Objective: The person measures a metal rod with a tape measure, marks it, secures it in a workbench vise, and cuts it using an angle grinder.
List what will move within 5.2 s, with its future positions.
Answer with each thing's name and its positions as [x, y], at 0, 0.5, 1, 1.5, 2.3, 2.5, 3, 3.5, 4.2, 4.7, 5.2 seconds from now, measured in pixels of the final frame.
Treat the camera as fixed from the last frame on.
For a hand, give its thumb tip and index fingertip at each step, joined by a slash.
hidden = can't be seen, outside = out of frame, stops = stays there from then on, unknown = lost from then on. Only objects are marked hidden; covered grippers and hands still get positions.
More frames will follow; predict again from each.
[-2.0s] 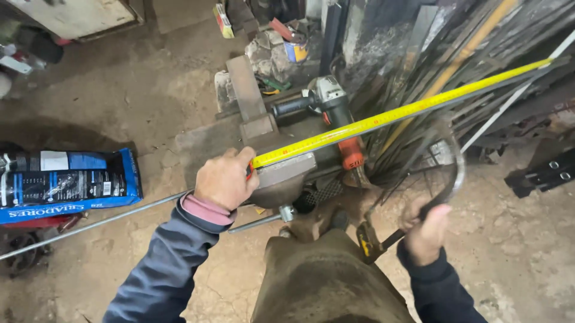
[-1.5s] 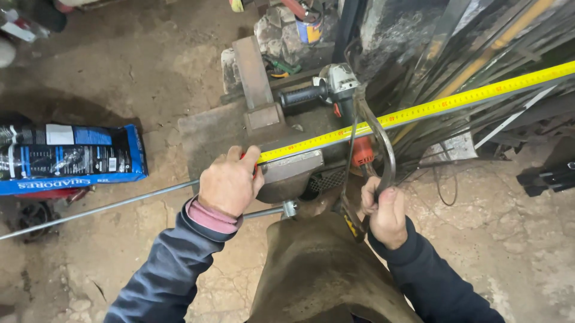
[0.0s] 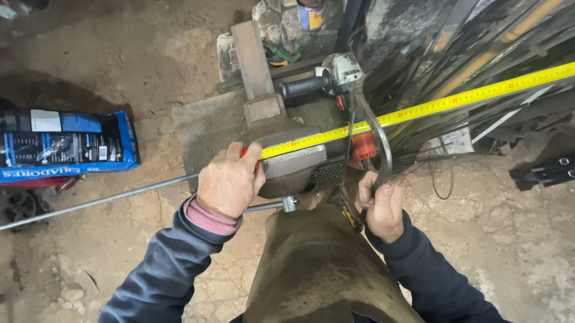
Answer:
red tape measure with yellow blade: [252, 156] [252, 158] [251, 157] [252, 157] [254, 120] [241, 114] [203, 120] [197, 94] [201, 142] stops
hacksaw with yellow and black handle: [370, 161] [372, 160] [372, 161] [370, 161] [371, 160] [371, 159] [366, 158] [363, 160] [380, 163] [377, 182] [377, 213]
left hand: [259, 166]/[256, 154] [259, 165]/[254, 156] [259, 164]/[254, 153] [260, 165]/[255, 153] [259, 129]/[262, 107] [248, 124]/[248, 106] [215, 123]/[194, 91] [212, 103]/[206, 84] [256, 183]/[250, 177] [394, 276]/[370, 244] [394, 278]/[379, 281]
right hand: [390, 186]/[367, 200] [386, 186]/[365, 201] [385, 186]/[365, 203] [383, 187]/[363, 201] [385, 188]/[366, 203] [388, 190]/[367, 203] [393, 183]/[371, 195] [394, 176]/[371, 194] [402, 159]/[381, 185] [396, 125]/[385, 161] [381, 113]/[369, 121]

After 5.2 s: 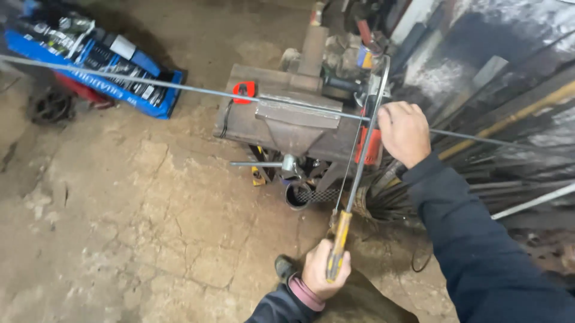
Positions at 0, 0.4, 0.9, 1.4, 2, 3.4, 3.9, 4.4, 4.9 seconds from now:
hacksaw with yellow and black handle: [361, 161] [361, 155] [360, 142] [448, 146] [393, 146] [406, 68] stops
orange and black angle grinder: [372, 121] [372, 121] [372, 121] [372, 121] [372, 121] [346, 220] [358, 188] [375, 157] [373, 151]
left hand: [352, 254]/[339, 251] [353, 254]/[341, 262] [363, 235]/[353, 228] [359, 260]/[350, 230] [336, 219]/[328, 214] [342, 250]/[331, 214] [354, 225]/[348, 205] [369, 198]/[355, 181] [369, 189]/[352, 173]
right hand: [394, 98]/[382, 111] [362, 116]/[368, 120] [362, 119]/[369, 122] [450, 149]/[440, 169] [384, 151]/[388, 159] [338, 203]/[342, 200] [342, 231]/[348, 224] [369, 195]/[376, 189] [371, 196]/[377, 189]

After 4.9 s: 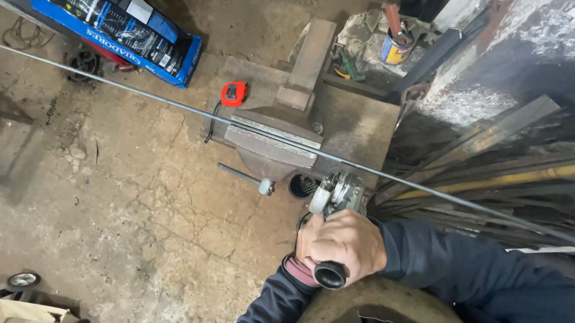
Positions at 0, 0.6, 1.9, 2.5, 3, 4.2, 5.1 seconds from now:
short length of thin metal rod: [454, 199] [454, 199] [444, 192] stops
left hand: [340, 232]/[329, 207] [339, 231]/[331, 211] [361, 234]/[331, 207] [360, 230]/[331, 209] [361, 229]/[334, 208] [362, 228]/[336, 208] [364, 229]/[343, 206]
right hand: [313, 267]/[322, 261] [312, 262]/[326, 256] [441, 198]/[463, 205] [439, 196]/[459, 199] stops

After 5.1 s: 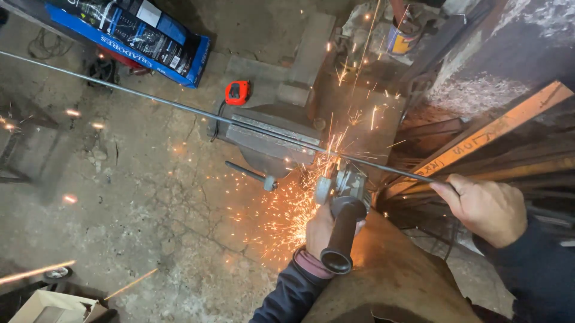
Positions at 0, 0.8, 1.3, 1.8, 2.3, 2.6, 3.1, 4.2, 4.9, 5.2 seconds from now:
orange and black angle grinder: [344, 201] [339, 226] [338, 239] [324, 250] [333, 239] [353, 215] [378, 128] [376, 122] [389, 100] [389, 100]
short length of thin metal rod: [440, 183] [457, 197] [461, 217] [441, 243] [462, 225] [496, 236] outside [432, 260] hidden hidden
left hand: [363, 225]/[342, 202] [348, 250]/[328, 220] [343, 271]/[336, 249] [322, 285]/[319, 266] [323, 262]/[328, 241] [368, 247]/[365, 215] [397, 132]/[395, 133] [405, 159]/[387, 123] [323, 224]/[323, 193] [226, 187]/[219, 182]
right hand: [435, 188]/[456, 191] [456, 203]/[477, 196] [461, 223]/[484, 219] [441, 246]/[459, 247] [474, 236]/[469, 245] [492, 245]/[488, 244] [515, 312]/[514, 311] [423, 260]/[422, 257] [359, 262]/[368, 267] [267, 208]/[277, 203]

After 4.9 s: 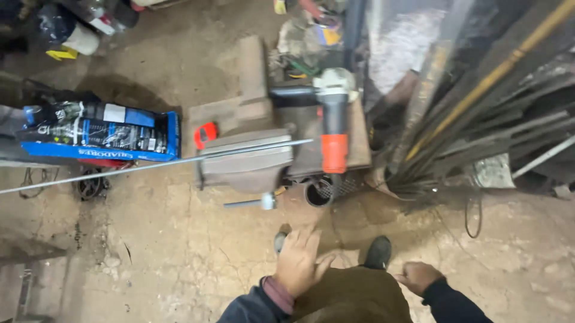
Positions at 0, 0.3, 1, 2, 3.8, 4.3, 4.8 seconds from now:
hacksaw with yellow and black handle: hidden hidden hidden hidden [365, 60] [363, 58] [385, 67]
left hand: [331, 254]/[316, 224] [226, 257]/[218, 255] [149, 203]/[143, 200] [223, 150]/[221, 125] unknown
right hand: [397, 276]/[409, 278] [278, 261]/[286, 251] [225, 225]/[229, 215] [217, 211]/[227, 211] [378, 95]/[376, 86] [379, 97]/[378, 88] [391, 86]/[402, 92]

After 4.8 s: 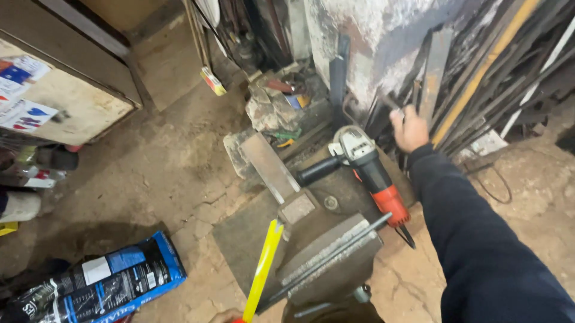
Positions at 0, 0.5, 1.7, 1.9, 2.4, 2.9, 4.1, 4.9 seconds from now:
red tape measure with yellow blade: hidden [277, 290] outside outside outside outside outside [198, 245]
hacksaw with yellow and black handle: [392, 106] [535, 203] outside outside [258, 322] [244, 316] [238, 317] [238, 322]
right hand: [390, 116]/[398, 116] [562, 216]/[535, 223] outside outside outside outside outside outside

